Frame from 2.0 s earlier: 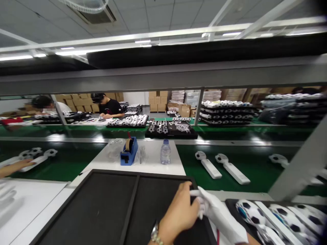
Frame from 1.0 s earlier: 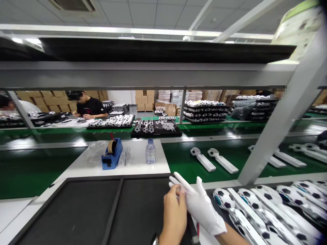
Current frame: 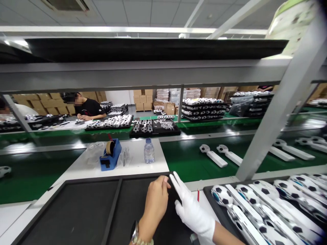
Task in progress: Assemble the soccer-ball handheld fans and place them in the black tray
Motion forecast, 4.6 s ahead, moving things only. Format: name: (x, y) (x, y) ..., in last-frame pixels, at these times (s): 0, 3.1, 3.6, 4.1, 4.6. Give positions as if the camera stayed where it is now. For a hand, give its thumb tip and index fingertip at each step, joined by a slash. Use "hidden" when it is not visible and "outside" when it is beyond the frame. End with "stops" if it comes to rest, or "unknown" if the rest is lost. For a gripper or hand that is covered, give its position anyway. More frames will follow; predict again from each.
soccer-ball handheld fan: hidden (172, 195) (165, 201) stops
left hand: (167, 179)/(173, 185) (175, 177)/(174, 178) (161, 170)/(170, 181) (160, 170)/(168, 179) (163, 171)/(163, 172)

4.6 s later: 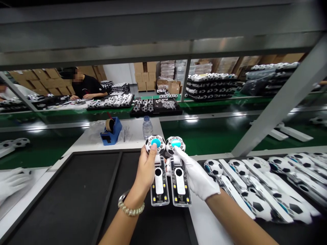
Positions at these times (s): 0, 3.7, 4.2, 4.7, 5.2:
soccer-ball handheld fan: (158, 170) (167, 131) stops
soccer-ball handheld fan: (178, 171) (215, 117) stops
left hand: (156, 144)/(157, 146) (118, 181)/(121, 172) (117, 181)/(120, 171) (114, 178)/(118, 170) (114, 178)/(117, 171)

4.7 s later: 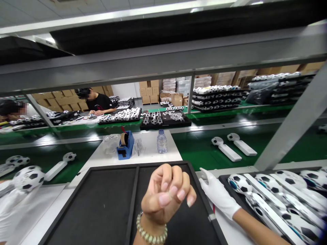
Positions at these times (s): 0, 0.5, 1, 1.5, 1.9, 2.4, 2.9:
left hand: (173, 198)/(163, 189) (172, 198)/(162, 190) (180, 200)/(163, 189) (177, 194)/(162, 185) (173, 191)/(160, 183) (176, 192)/(162, 183) (172, 191)/(161, 182)

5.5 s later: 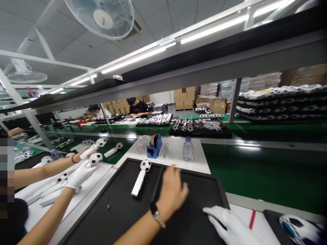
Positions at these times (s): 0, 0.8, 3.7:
soccer-ball handheld fan: (141, 178) (181, 168) (245, 173)
left hand: (185, 184)/(181, 170) (183, 152)/(185, 155) (189, 195)/(182, 174)
right hand: (213, 224)/(208, 212) (213, 218)/(205, 212) (204, 206)/(203, 191)

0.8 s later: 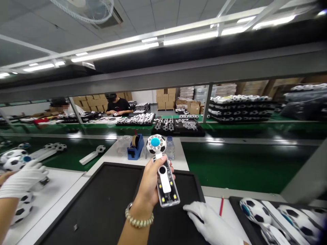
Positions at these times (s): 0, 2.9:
soccer-ball handheld fan: (163, 171) (216, 167)
left hand: (166, 154)/(167, 156) (170, 196)/(164, 175)
right hand: (191, 214)/(184, 209) (184, 203)/(183, 188)

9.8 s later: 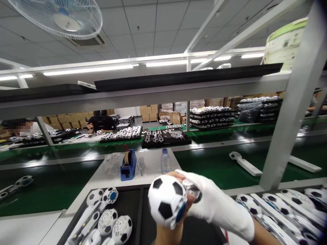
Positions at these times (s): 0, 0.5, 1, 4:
soccer-ball handheld fan: (175, 197) (196, 179) (205, 170) (205, 170)
soccer-ball handheld fan: (101, 231) (101, 231) (101, 231) (234, 206)
soccer-ball handheld fan: (118, 235) (118, 235) (118, 235) (227, 204)

